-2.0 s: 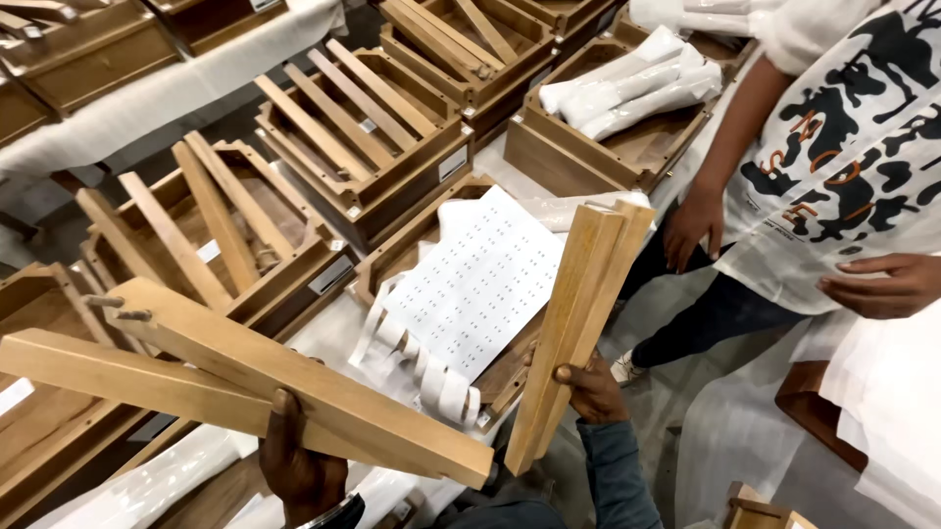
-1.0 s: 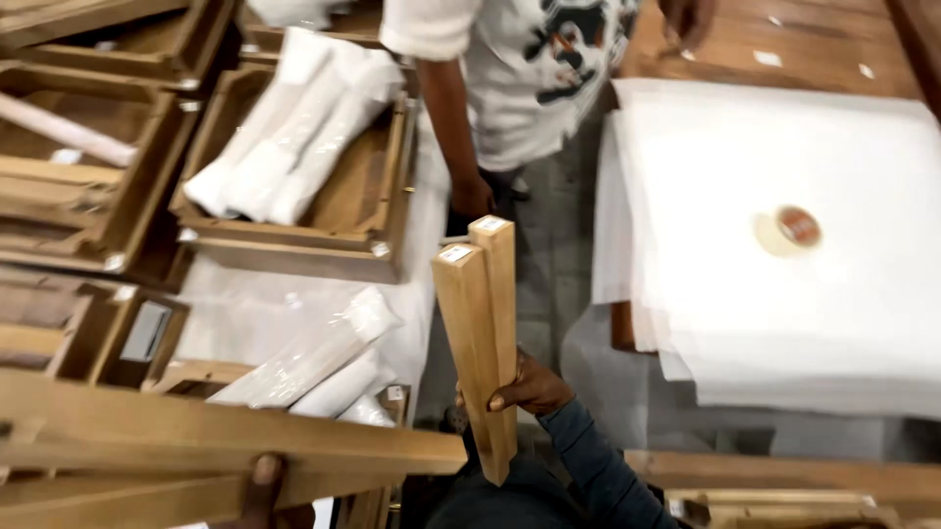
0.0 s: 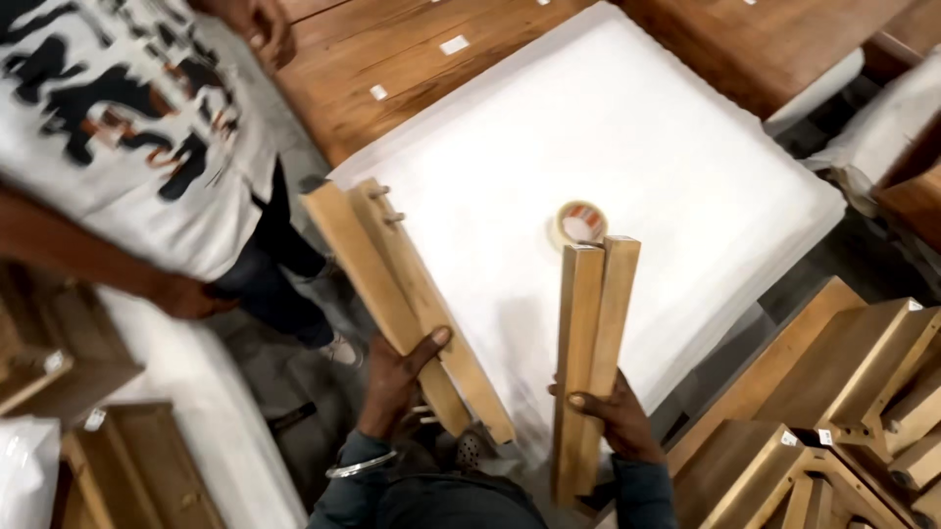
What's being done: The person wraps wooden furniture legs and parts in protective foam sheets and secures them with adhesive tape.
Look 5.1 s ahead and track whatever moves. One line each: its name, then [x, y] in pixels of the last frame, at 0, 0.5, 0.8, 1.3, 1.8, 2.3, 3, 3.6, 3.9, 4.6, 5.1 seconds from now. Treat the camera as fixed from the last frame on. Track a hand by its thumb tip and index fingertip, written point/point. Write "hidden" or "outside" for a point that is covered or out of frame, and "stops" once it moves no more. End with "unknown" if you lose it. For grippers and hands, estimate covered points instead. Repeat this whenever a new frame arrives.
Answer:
pair of wooden legs: [591, 367] [631, 184] [603, 173] [614, 164] stops
tapered wooden leg with bolts: [385, 306] [451, 205] [455, 211] [456, 213] [460, 218] [465, 204] [495, 256] [501, 255] [478, 245] [487, 245] [504, 206]
tapered wooden leg with bolts: [432, 312] [481, 216] [483, 228] [483, 225] [586, 164] [568, 178] stops
left hand: [443, 333]/[437, 323] [479, 215]/[482, 218] [474, 212]/[477, 215] [471, 206]/[483, 218] [471, 204]/[482, 212] [474, 201]/[496, 206] [471, 316]/[486, 290] [478, 307]/[489, 286] [462, 295]/[482, 279] [475, 278]/[480, 271] [510, 220]/[488, 201]
right hand: [575, 395]/[584, 354] [618, 200]/[640, 172] [589, 182]/[603, 153] [477, 234]/[494, 204] [591, 179]/[595, 153] [484, 262]/[496, 242] [526, 310]/[538, 284] [521, 295]/[532, 270] [499, 287]/[510, 263] [529, 298]/[542, 277] [516, 267]/[510, 267]

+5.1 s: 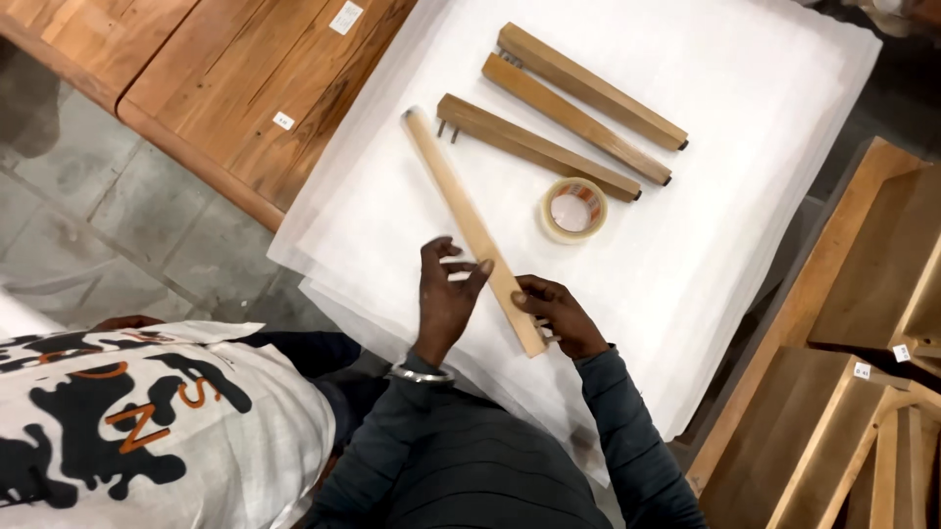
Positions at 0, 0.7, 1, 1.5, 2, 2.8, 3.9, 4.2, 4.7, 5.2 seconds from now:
tapered wooden leg with bolts: [476, 235] [520, 217] [535, 218] [551, 318] [509, 307] [503, 302] [496, 286] stops
white foam sheet: [581, 179] [581, 179] [581, 179] [581, 179] [581, 179] [581, 179] [580, 176] [569, 186] [546, 210] [542, 209]
left hand: [489, 263]/[455, 240] [540, 271]/[521, 249] [552, 281]/[528, 241] [517, 313]/[533, 289] [445, 356]/[453, 320] [450, 361]/[451, 314] [493, 251]/[483, 249] [473, 246]/[461, 240] [479, 236]/[465, 230] [480, 234]/[464, 227]
right hand: [513, 298]/[507, 290] [522, 312]/[505, 293] [532, 312]/[524, 293] [554, 331]/[559, 305] [506, 322]/[513, 291] [497, 318]/[504, 290] [486, 307]/[486, 280] [501, 305]/[505, 266] [685, 373]/[688, 363] [747, 353]/[763, 357]

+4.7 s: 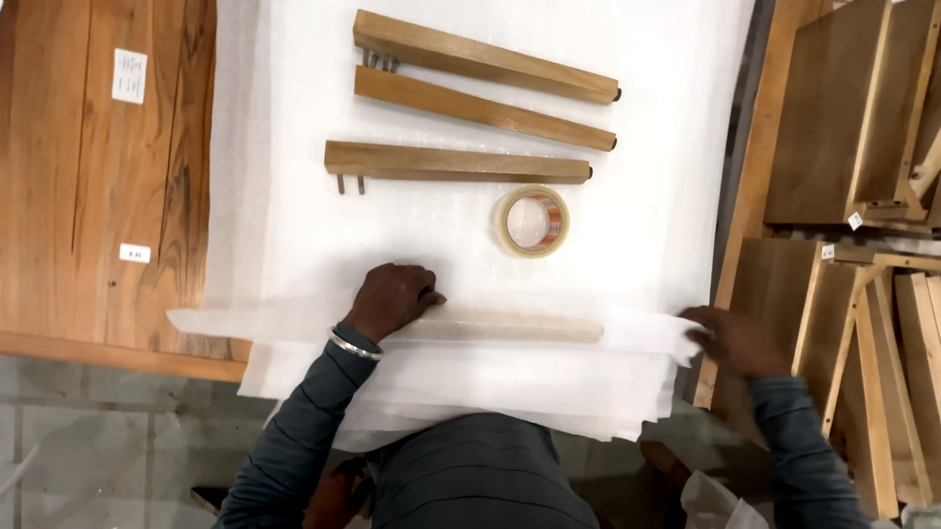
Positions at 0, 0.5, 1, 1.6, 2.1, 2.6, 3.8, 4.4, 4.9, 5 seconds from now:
tapered wooden leg with bolts: [478, 325] [478, 325] [478, 325] [478, 325] [468, 320] [464, 323] [445, 332] stops
tapered wooden leg with bolts: [457, 165] [457, 165] [457, 165] [457, 165] [457, 165] [457, 165] [457, 165] [457, 165] [450, 164] [412, 171]
roll of clear tape: [531, 220] [531, 220] [531, 220] [531, 220] [531, 220] [531, 220] [512, 196] [613, 195] [606, 209] [606, 209]
white foam sheet: [478, 191] [469, 194] [469, 202] [470, 200] [474, 196] [471, 204] [462, 195] [448, 195] [476, 217] [477, 226]
left hand: [441, 298]/[423, 297] [442, 297]/[420, 296] [439, 295]/[417, 294] [441, 295]/[419, 296] [419, 297]/[403, 286] [320, 291]/[311, 290] [383, 343]/[363, 332] stops
right hand: [685, 331]/[682, 315] [741, 303]/[752, 293] [728, 328]/[725, 311] [833, 333]/[848, 329] [477, 349]/[483, 315] [476, 353]/[481, 318] [493, 237]/[502, 218] [581, 219]/[596, 200] [379, 189]/[367, 152] [340, 201]/[339, 159]

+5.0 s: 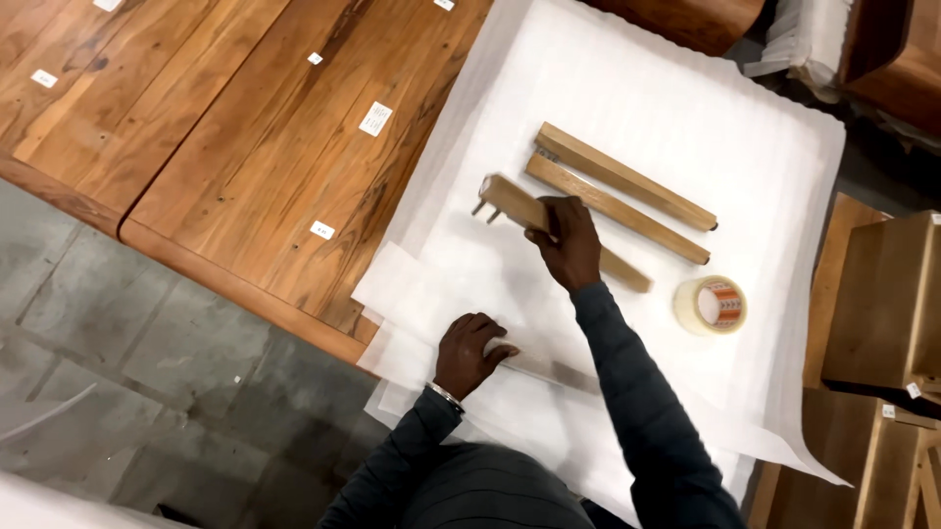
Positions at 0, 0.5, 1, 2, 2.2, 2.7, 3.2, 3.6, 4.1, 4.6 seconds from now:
tapered wooden leg with bolts: [550, 370] [550, 370] [550, 370] [550, 370] [550, 370] [550, 370] [557, 369] [559, 341] [575, 310] hidden
tapered wooden leg with bolts: [566, 235] [578, 299] [573, 288] [561, 344] [562, 344] [575, 354] [575, 355] [561, 325] [576, 298] hidden
white foam sheet: [610, 287] [605, 258] [606, 258] [606, 262] [601, 265] [611, 270] [606, 275] [598, 272] [589, 273] [595, 280]
left hand: [517, 348]/[500, 336] [519, 348]/[503, 336] [519, 351]/[504, 338] [517, 351]/[500, 338] [519, 351]/[497, 335] [515, 352]/[474, 304] [530, 372]/[512, 317] [530, 340]/[510, 310] [545, 279]/[520, 269] [545, 258]/[533, 266]
right hand: [525, 234]/[541, 205] [629, 320]/[624, 315] [609, 292]/[609, 280] [581, 370]/[579, 339] [585, 368]/[581, 339] [594, 373]/[590, 353] [580, 396]/[589, 353] [592, 368]/[588, 332] [614, 311]/[613, 305] [677, 300]/[715, 286]

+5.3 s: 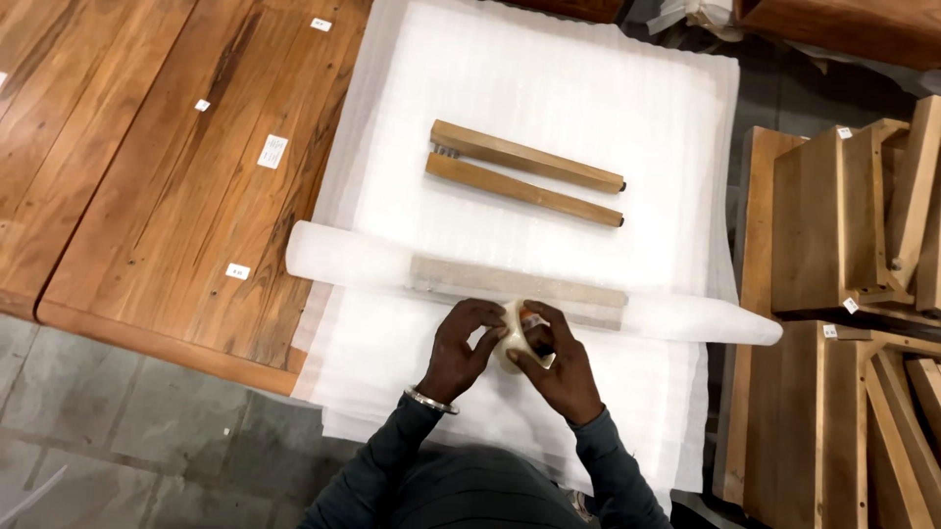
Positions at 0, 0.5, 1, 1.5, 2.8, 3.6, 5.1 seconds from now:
roll of clear tape: [522, 334] [496, 353] [489, 367] [483, 373] [544, 477] [480, 460] [480, 460]
white foam sheet: [522, 257] [522, 257] [522, 257] [522, 257] [512, 261] [501, 251] [513, 250]
left hand: [503, 333]/[501, 324] [481, 354]/[478, 346] [475, 362]/[468, 347] [468, 368]/[460, 362] [367, 236]/[350, 228] [328, 253]/[291, 222] [325, 239]/[331, 243]
right hand: [509, 353]/[528, 301] [491, 365]/[491, 341] [490, 362]/[488, 360] [481, 369]/[478, 359] [574, 413]/[571, 393] [342, 246]/[311, 224] [349, 234]/[341, 228]

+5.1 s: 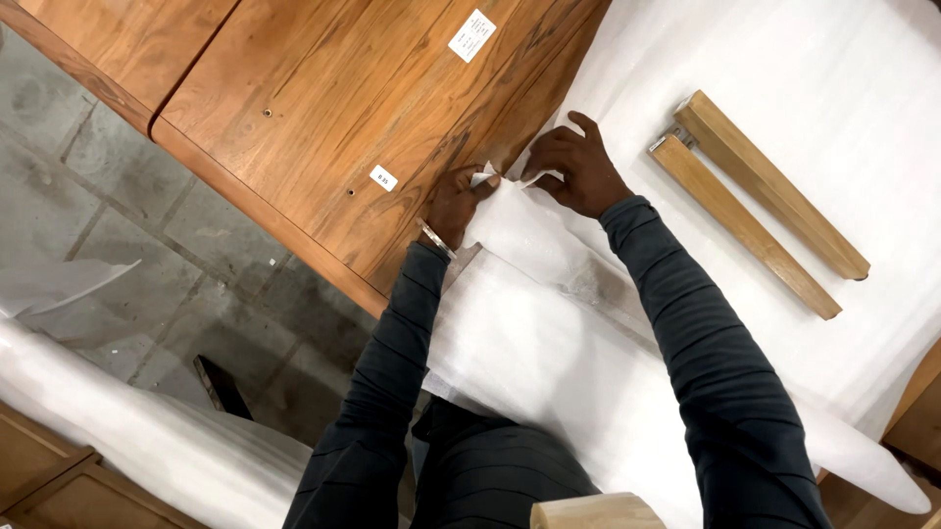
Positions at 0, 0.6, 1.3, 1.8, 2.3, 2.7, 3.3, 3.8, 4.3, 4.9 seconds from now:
white foam sheet: [691, 279] [701, 287] [708, 292] [706, 290] [713, 295] [711, 294] [722, 302] [733, 314] [739, 318] [722, 291]
left hand: [496, 177]/[500, 184] [508, 189]/[503, 193] [524, 203]/[516, 200] [539, 231]/[526, 217] [545, 227]/[537, 218] [548, 224]/[534, 218] [546, 226]/[540, 222] [566, 246]/[547, 221] [592, 246]/[557, 250] [574, 243]/[570, 240]
right hand: [531, 188]/[526, 179] [561, 208]/[547, 201] [564, 220]/[553, 213] [568, 223]/[547, 218] [571, 228]/[553, 215] [568, 221]/[551, 213] [569, 238]/[562, 226] [590, 247]/[573, 231] [593, 245]/[579, 228] [597, 248]/[588, 238]

